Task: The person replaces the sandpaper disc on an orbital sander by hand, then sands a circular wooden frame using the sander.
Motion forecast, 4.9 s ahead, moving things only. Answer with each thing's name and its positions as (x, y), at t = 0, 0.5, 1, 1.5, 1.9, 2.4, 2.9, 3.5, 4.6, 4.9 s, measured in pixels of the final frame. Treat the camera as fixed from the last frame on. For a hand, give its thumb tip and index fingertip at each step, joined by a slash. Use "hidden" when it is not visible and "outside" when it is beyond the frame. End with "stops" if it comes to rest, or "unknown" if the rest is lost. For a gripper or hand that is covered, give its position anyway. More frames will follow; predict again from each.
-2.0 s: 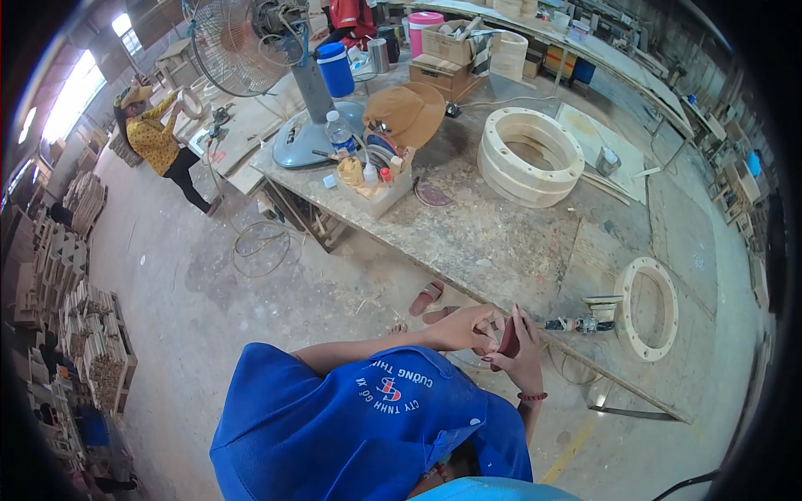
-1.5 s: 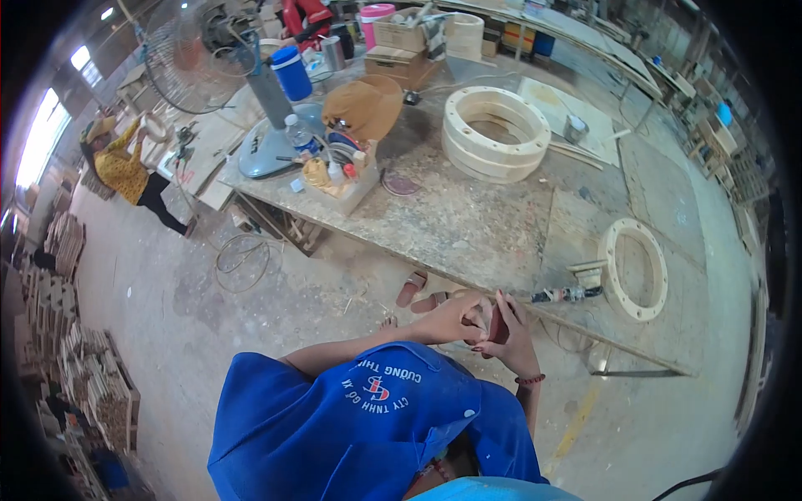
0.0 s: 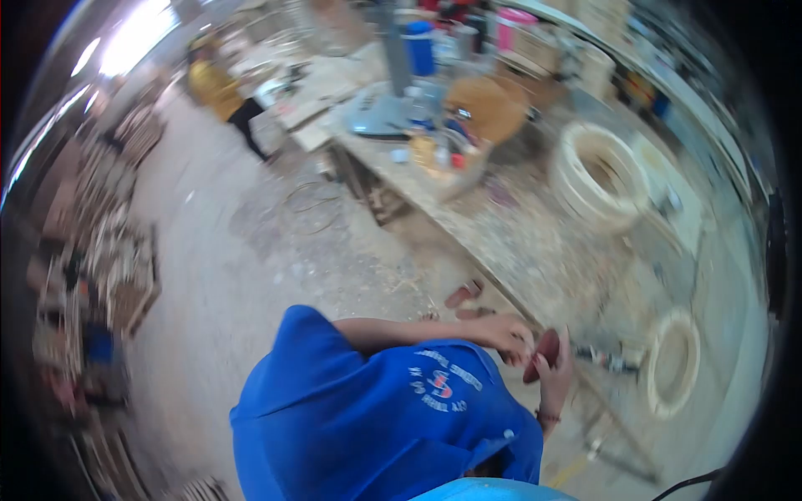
left hand: (528, 351)/(526, 357) (519, 346)/(518, 351) (517, 351)/(515, 357) (515, 345)/(513, 352) (514, 344)/(512, 350) (517, 346)/(515, 352) (522, 345)/(522, 347) (522, 346)/(528, 335) stops
right hand: (535, 358)/(563, 328) (525, 352)/(560, 319) (524, 358)/(563, 327) (522, 352)/(560, 321) (520, 350)/(560, 317) (524, 352)/(563, 320) (525, 352)/(561, 320) (524, 355)/(565, 326) (528, 360)/(570, 329) (528, 361)/(569, 330)

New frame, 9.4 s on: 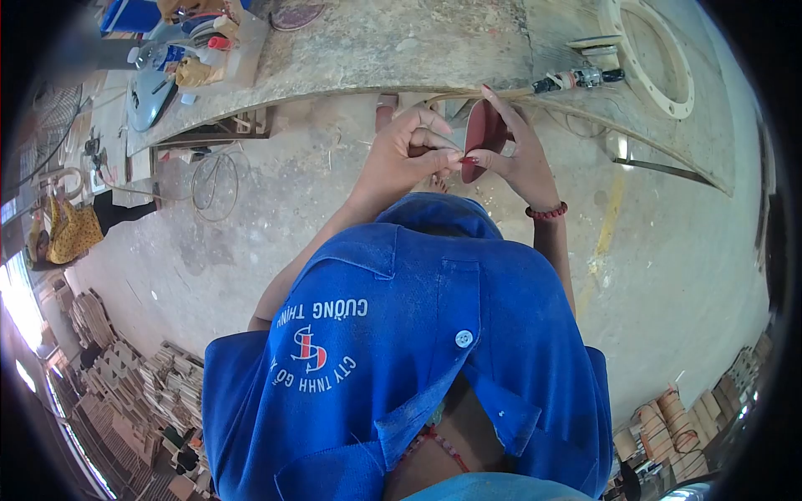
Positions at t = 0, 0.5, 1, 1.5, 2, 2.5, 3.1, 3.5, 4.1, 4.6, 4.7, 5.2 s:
red sandpaper disc with blue-printed back: (482, 135) (476, 132) (476, 133) (478, 135) (480, 137) (481, 130) (486, 128) (479, 126) (482, 126) (448, 112) (466, 95) (481, 19)
white round backing paper: hidden hidden hidden hidden hidden hidden hidden hidden hidden (375, 45) (355, 19) outside
left hand: (453, 152)/(444, 130) (448, 147)/(436, 124) (446, 151)/(437, 128) (449, 157)/(437, 139) (457, 161)/(444, 142) (456, 148)/(447, 124) (464, 144)/(460, 119) (458, 143)/(452, 119) (464, 148)/(455, 132) (383, 72)/(370, 66) (373, 48)/(360, 43) (320, 17)/(318, 11)
right hand: (465, 158)/(485, 89) (460, 155)/(479, 84) (459, 157)/(474, 84) (462, 161)/(476, 87) (469, 166)/(480, 89) (471, 154)/(481, 85) (477, 147)/(490, 81) (471, 148)/(482, 79) (461, 134)/(485, 75) (475, 108)/(447, 40) (501, 97)/(468, 45) (538, 1)/outside

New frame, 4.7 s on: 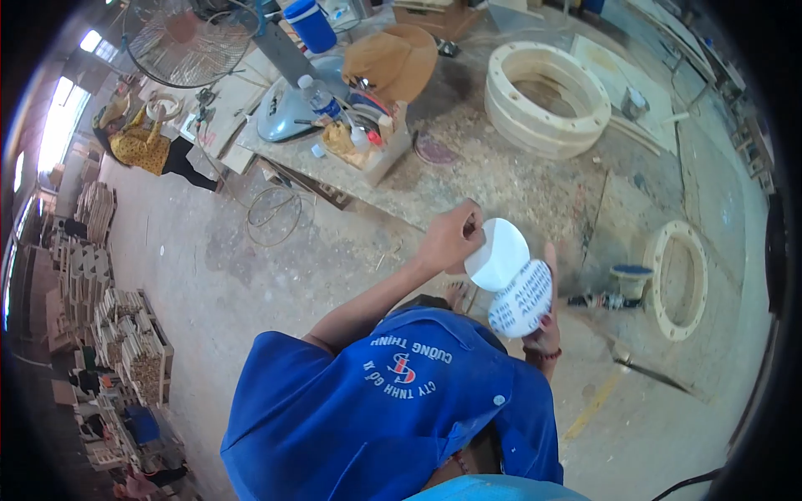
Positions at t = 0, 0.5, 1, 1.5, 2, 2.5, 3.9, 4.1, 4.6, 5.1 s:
red sandpaper disc with blue-printed back: (521, 301) (558, 254) hidden hidden hidden hidden (585, 240) (600, 247) (617, 265) (612, 257)
white round backing paper: (496, 253) (459, 168) (463, 160) (463, 160) (463, 160) (490, 186) (486, 201) (486, 201) (486, 201) (478, 201)
worn dusty sandpaper disc: (434, 150) (434, 150) (455, 142) (465, 158) (467, 195) (477, 199) (462, 154) (457, 156) (478, 192) (474, 184)
left hand: (482, 233)/(476, 224) (453, 167)/(454, 160) (452, 149)/(456, 146) (467, 157)/(470, 143) (468, 189)/(468, 173) (474, 228)/(493, 210) (471, 198)/(475, 176) (462, 175)/(452, 147) (470, 198)/(470, 169) (468, 189)/(472, 167)
right hand: (541, 317)/(540, 260) (596, 262)/(581, 205) unknown

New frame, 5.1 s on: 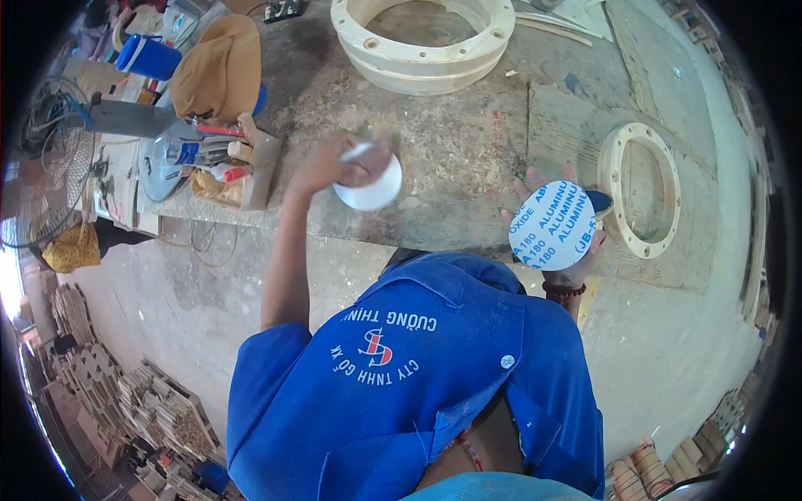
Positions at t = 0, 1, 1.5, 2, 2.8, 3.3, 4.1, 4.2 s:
red sandpaper disc with blue-printed back: (551, 225) (569, 223) (610, 211) (634, 189) (595, 185) (586, 190) (589, 200) (589, 200)
white round backing paper: (371, 188) (333, 135) stops
worn dusty sandpaper disc: (363, 163) (329, 116) stops
left hand: (357, 172)/(353, 144) (524, 207)/(531, 194) (580, 211)/(582, 192) (608, 198)/(612, 186) (580, 193)/(579, 186) (573, 193)/(571, 188) (571, 210)/(572, 205) (572, 214)/(573, 208)
right hand: (614, 235)/(566, 165) (615, 242)/(598, 176) (648, 210)/(640, 192) (658, 176)/(641, 169) (608, 178)/(595, 179) (599, 184)/(588, 186) (601, 205)/(591, 199) (601, 208)/(591, 200)

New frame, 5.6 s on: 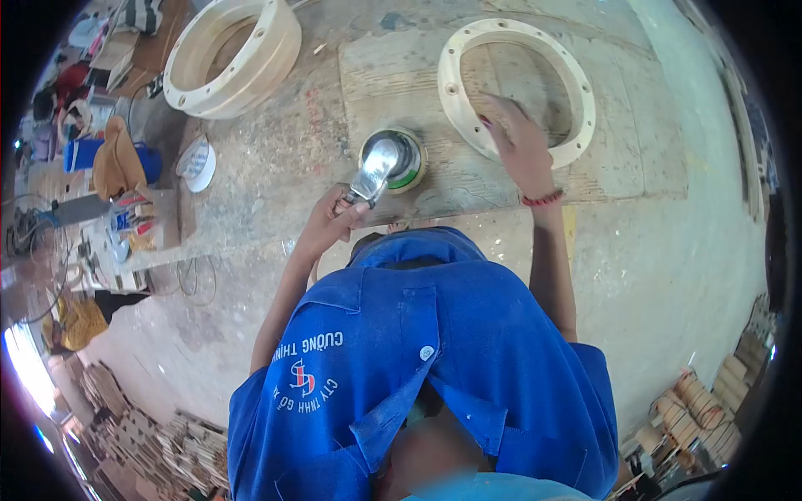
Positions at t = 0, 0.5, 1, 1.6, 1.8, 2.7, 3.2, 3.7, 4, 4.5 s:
pneumatic orbital sander: (390, 163) (395, 157) (392, 157) (399, 156) (405, 152) (397, 153) stops
single circular wooden frame with holes: (516, 93) (516, 95) (518, 94) (568, 47) (554, 71) (555, 88) (545, 89) (535, 89) (530, 86) (525, 87)
left hand: (366, 212)/(360, 196) (396, 178)/(404, 132) (397, 174)/(396, 132) (407, 169)/(386, 129) (408, 166)/(388, 125) (406, 168)/(384, 128) stops
right hand: (484, 128)/(482, 99) (500, 164)/(511, 133) (498, 164)/(511, 138) (646, 63)/(624, 53) (659, 65)/(627, 60) (642, 99)/(624, 80) (608, 122)/(608, 87) (592, 132)/(597, 87) (595, 124)/(597, 80) (592, 113)/(588, 73)

